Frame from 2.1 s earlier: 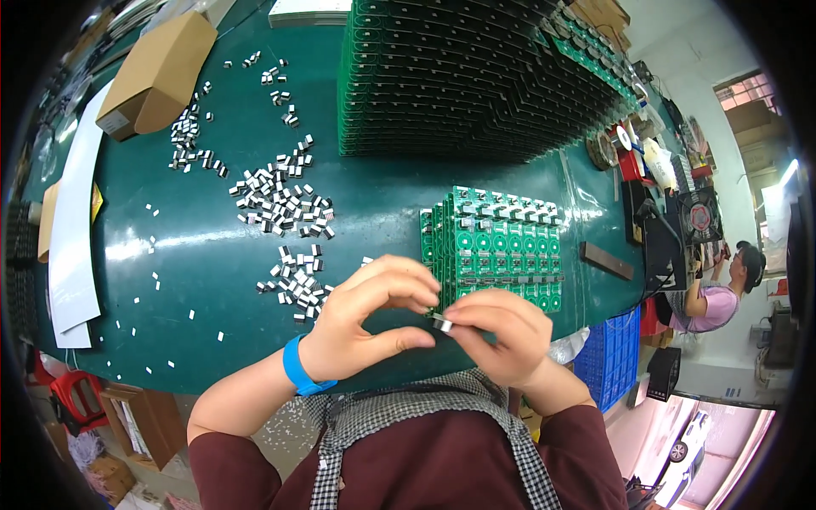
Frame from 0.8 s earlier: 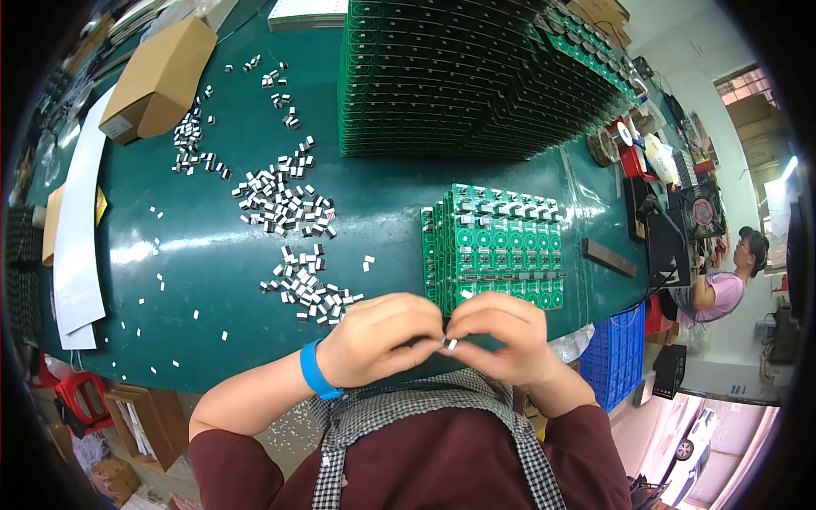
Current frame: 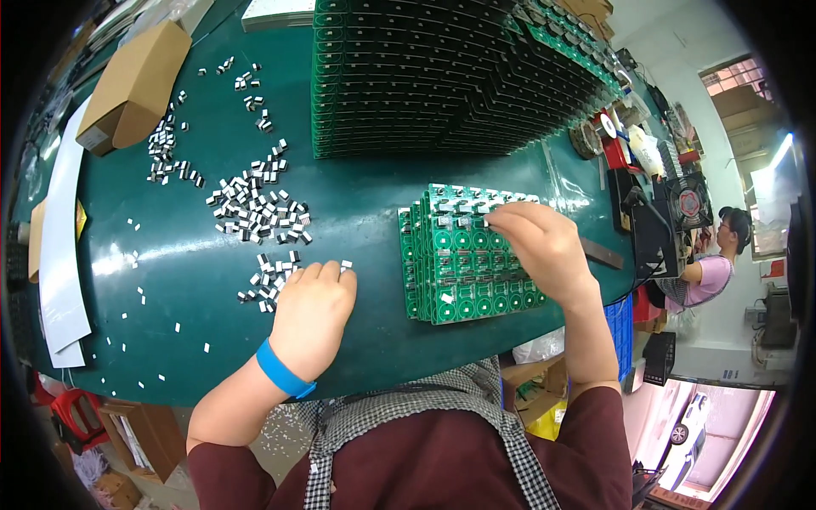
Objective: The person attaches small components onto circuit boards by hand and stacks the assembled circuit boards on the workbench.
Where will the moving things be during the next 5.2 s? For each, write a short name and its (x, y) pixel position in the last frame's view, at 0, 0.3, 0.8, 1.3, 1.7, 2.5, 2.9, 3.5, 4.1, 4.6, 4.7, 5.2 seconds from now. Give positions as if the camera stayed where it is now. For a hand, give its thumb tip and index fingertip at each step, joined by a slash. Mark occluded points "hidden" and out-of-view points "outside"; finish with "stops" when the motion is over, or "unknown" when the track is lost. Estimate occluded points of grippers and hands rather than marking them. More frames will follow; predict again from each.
small black and white foam pad: hidden hidden (356, 284) (429, 322) (448, 332) (457, 328) (501, 228) (490, 226) stops
small black and white foam pad: hidden hidden hidden hidden hidden hidden hidden hidden (418, 314) (446, 301) (444, 304) (453, 333)
left hand: (346, 299)/(344, 288) (332, 297)/(346, 287) (344, 296)/(357, 263) (411, 318)/(411, 293) (434, 334)/(436, 318) (445, 334)/(442, 323) (362, 334)/(365, 306) (318, 316)/(328, 296) (412, 325)/(408, 277) (432, 323)/(437, 305) (435, 322)/(437, 309) (443, 338)/(440, 324)
right hand: (500, 228)/(494, 215) (497, 229)/(486, 218) (490, 249)/(488, 218) (426, 327)/(430, 307) (444, 341)/(443, 324) (461, 330)/(464, 319) (511, 235)/(510, 221) (504, 236)/(498, 223) (432, 325)/(424, 295) (454, 314)/(436, 303) (450, 318)/(434, 313) (450, 341)/(456, 323)

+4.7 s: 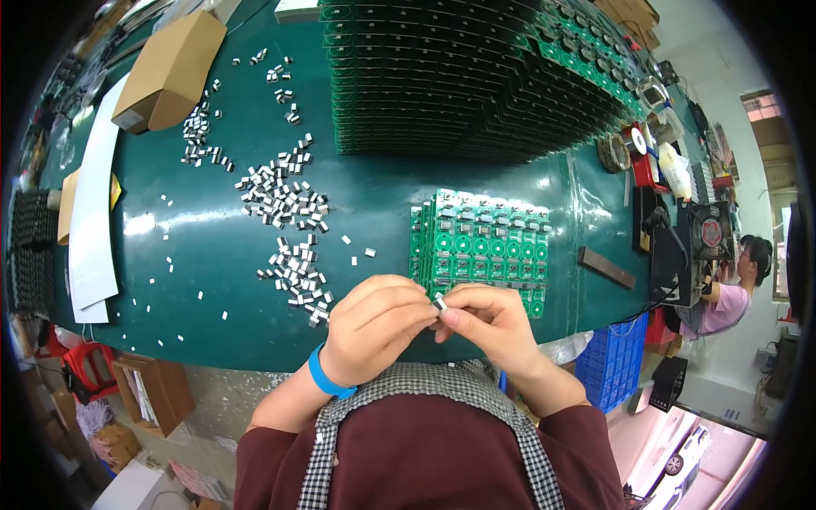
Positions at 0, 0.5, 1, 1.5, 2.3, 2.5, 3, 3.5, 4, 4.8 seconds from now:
small black and white foam pad: (440, 303) (446, 331) (453, 346) (452, 325) (519, 231) (515, 224) hidden hidden hidden hidden
small black and white foam pad: hidden hidden hidden hidden (338, 290) (340, 285) (468, 308) (475, 306) (481, 315) (470, 297)
left hand: (429, 318)/(430, 307) (435, 334)/(432, 321) (439, 346)/(441, 332) (434, 326)/(438, 317) (333, 295)/(333, 287) (337, 290)/(338, 279) (452, 325)/(453, 310) (460, 320)/(458, 308) (464, 332)/(462, 318) (450, 329)/(439, 321)
right hand: (444, 317)/(430, 309) (440, 338)/(446, 322) (441, 350)/(447, 333) (452, 332)/(459, 319) (525, 241)/(525, 232) (522, 235)/(520, 227) (468, 315)/(472, 301) (471, 307)/(476, 299) (470, 317)/(471, 304) (472, 289)/(473, 272)

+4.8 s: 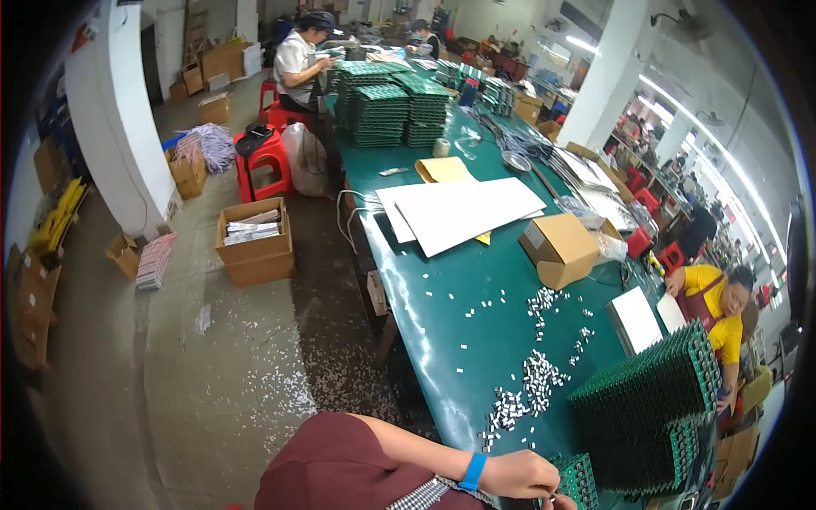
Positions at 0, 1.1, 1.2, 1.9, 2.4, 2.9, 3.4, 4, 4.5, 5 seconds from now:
small black and white foam pad: (552, 499) outside outside outside (587, 507) stops
left hand: (545, 496)/(545, 489) (500, 424)/(509, 420) (500, 426)/(507, 421) (524, 439)/(530, 436) stops
right hand: (544, 502)/(551, 496) outside outside outside outside stops

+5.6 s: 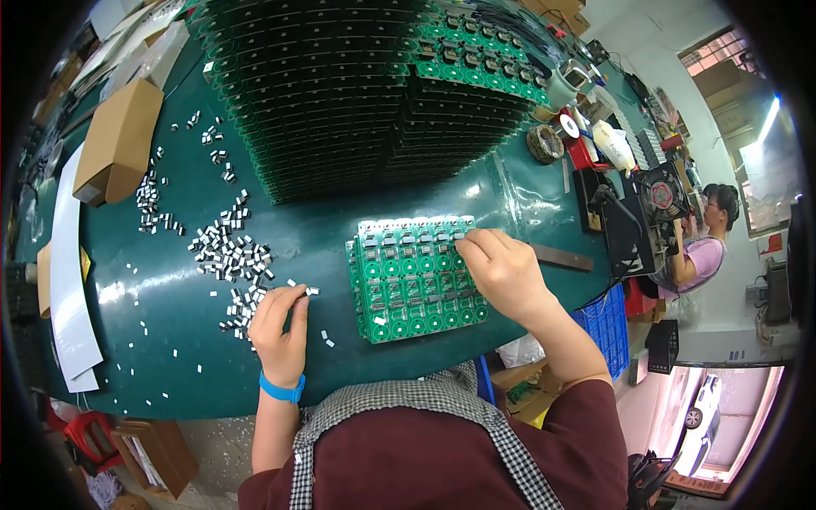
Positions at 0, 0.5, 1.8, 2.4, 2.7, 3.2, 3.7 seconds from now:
small black and white foam pad: (309, 291) (311, 291) (399, 354) (410, 352) (426, 335) (475, 239) (474, 245)
small black and white foam pad: hidden hidden hidden hidden hidden (302, 356) (362, 341)
left hand: (301, 299)/(299, 289) (305, 300)/(302, 288) (389, 354)/(385, 348) (398, 352)/(403, 341) (386, 359)/(386, 356) (303, 366)/(299, 352) (348, 347)/(360, 332)
right hand: (475, 261)/(466, 243) (475, 255)/(465, 245) (402, 359)/(402, 342) (410, 354)/(414, 343) (426, 337)/(432, 326) (484, 249)/(479, 241) (469, 279)/(469, 256)

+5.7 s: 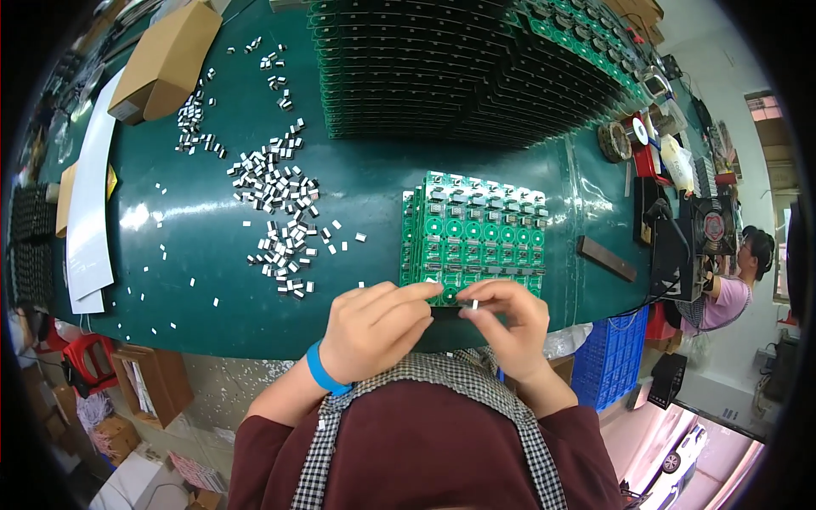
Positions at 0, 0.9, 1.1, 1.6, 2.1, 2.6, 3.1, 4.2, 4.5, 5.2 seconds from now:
small black and white foam pad: (471, 305) (439, 277) stops
small black and white foam pad: hidden hidden hidden (328, 288) (392, 313) (418, 353) (430, 345) (454, 277) stops
small black and white foam pad: hidden hidden hidden hidden hidden (326, 301) (326, 301) (363, 294) (390, 316) (423, 328)
left hand: (420, 319)/(420, 312) (310, 295)/(306, 274) (303, 295)/(303, 274) (323, 293)/(325, 272) (385, 310)/(388, 288) (415, 346)/(409, 335) (418, 343)/(418, 332) (355, 303)/(360, 290) (385, 325)/(382, 280) (412, 330)/(411, 323)
right hand: (463, 310)/(470, 298) (454, 286)/(445, 273) (456, 287)/(445, 273) (453, 289)/(445, 279) (402, 317)/(404, 300) (414, 358)/(419, 339) (437, 344)/(439, 338) (476, 293)/(462, 272) (462, 297)/(456, 279) (427, 336)/(430, 322)

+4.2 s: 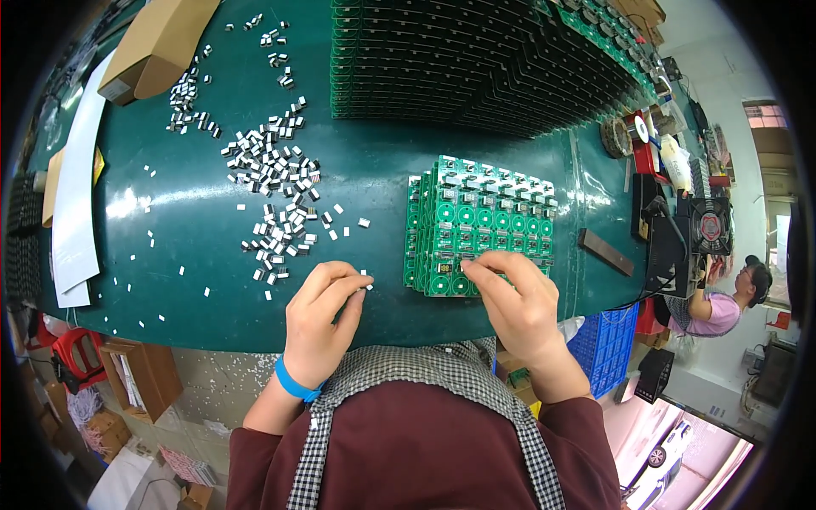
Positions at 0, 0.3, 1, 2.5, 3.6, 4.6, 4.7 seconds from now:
small black and white foam pad: (367, 283) (398, 307) (433, 320) (444, 355) (485, 268) stops
left hand: (356, 292)/(363, 279) (390, 316)/(389, 269) (419, 321)/(420, 314) (418, 349)/(430, 336) (358, 242)/(361, 225) (429, 323)/(436, 307) (429, 322)/(438, 307)
right hand: (483, 283)/(471, 262) (469, 287)/(466, 268) (434, 328)/(440, 313) (439, 349)/(441, 335) (496, 277)/(493, 265) (445, 330)/(446, 322) (443, 334)/(450, 320)

